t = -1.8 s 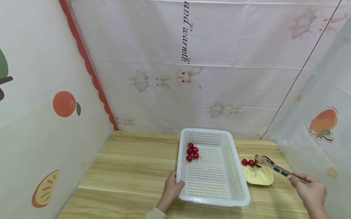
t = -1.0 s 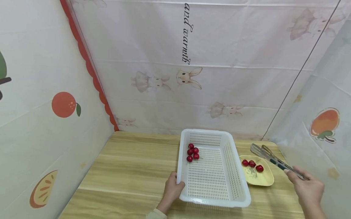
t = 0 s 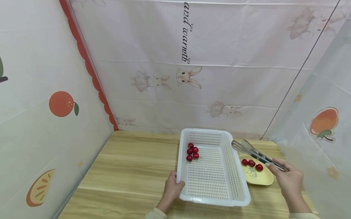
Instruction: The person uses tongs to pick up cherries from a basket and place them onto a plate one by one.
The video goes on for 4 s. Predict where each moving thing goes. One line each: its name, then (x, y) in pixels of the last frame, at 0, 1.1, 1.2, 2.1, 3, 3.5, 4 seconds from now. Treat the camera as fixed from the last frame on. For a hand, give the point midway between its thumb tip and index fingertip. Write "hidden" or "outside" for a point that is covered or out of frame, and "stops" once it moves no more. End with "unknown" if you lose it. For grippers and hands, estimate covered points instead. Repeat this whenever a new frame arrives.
metal tongs with green grips: (258, 155) (235, 149) (233, 149) (218, 154) (210, 154) (211, 151) (215, 152)
right hand: (266, 161) (245, 152) (242, 153) (224, 155) (214, 153) (217, 150) (222, 152)

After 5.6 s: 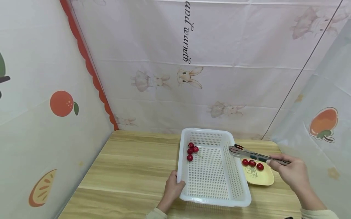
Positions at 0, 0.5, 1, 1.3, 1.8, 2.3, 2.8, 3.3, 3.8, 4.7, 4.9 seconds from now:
metal tongs with green grips: (257, 156) (269, 160) (265, 166) (263, 167) (264, 164) (268, 160) (263, 151) (247, 149) (234, 149) (214, 148) (211, 149)
red cherry: (234, 150) (248, 153) (247, 161) (247, 163) (247, 168) stops
right hand: (266, 159) (280, 164) (274, 167) (271, 169) (273, 166) (278, 163) (272, 157) (256, 153) (243, 151) (220, 149) (217, 149)

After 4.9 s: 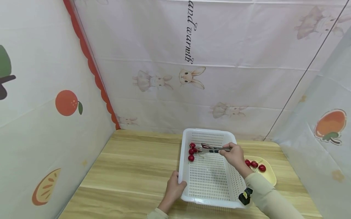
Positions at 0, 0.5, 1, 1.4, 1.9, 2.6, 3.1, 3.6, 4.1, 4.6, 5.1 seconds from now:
metal tongs with green grips: (213, 150) (211, 150) (215, 147) (217, 150) (230, 153) (247, 156) (261, 159) (275, 163) (280, 172) (280, 173) (276, 162)
red cherry: (197, 150) (198, 151) (202, 147) (202, 149) (213, 150) (227, 150) (238, 151) (251, 153) (258, 163) (256, 170) (261, 173)
right hand: (219, 150) (216, 150) (220, 146) (223, 149) (237, 152) (255, 157) (270, 161) (283, 167) (288, 176) (288, 177) (284, 168)

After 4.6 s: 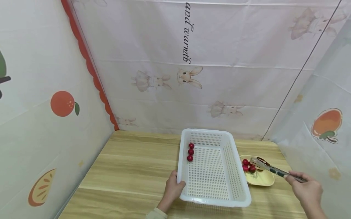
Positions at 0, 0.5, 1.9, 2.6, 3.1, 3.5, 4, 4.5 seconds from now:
metal tongs with green grips: (276, 171) (272, 161) (232, 153) (218, 155) (208, 158) (205, 155) (207, 152) (212, 154)
red cherry: (190, 158) (190, 158) (190, 158) (190, 158) (190, 158) (191, 157) (193, 152) (196, 153)
right hand: (283, 175) (280, 166) (242, 155) (225, 156) (214, 156) (210, 154) (212, 151) (218, 152)

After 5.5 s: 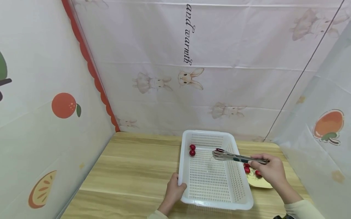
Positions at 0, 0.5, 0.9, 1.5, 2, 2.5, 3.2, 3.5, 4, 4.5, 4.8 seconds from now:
metal tongs with green grips: (239, 158) (252, 161) (263, 165) (274, 168) (280, 172) (279, 173) (272, 160) (262, 156) (244, 152) (231, 150) (223, 150)
red cherry: (218, 153) (227, 154) (236, 156) (248, 159) (255, 163) (253, 171) stops
right hand: (248, 159) (262, 164) (272, 167) (283, 171) (288, 174) (288, 176) (283, 166) (271, 161) (253, 154) (239, 151) (230, 149)

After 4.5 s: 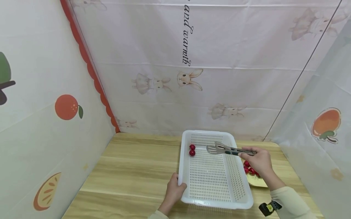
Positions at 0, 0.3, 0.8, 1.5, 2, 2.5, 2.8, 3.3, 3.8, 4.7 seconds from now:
metal tongs with green grips: (230, 150) (222, 151) (212, 151) (205, 151) (207, 149) (211, 152) (218, 155) (232, 158) (244, 160) (269, 164)
red cherry: (192, 153) (192, 153) (192, 153) (193, 153) (194, 149) (197, 151) (202, 154) (213, 155) (222, 155) (244, 155)
right hand: (238, 151) (230, 150) (219, 149) (210, 149) (212, 148) (217, 151) (224, 154) (241, 159) (253, 162) (279, 169)

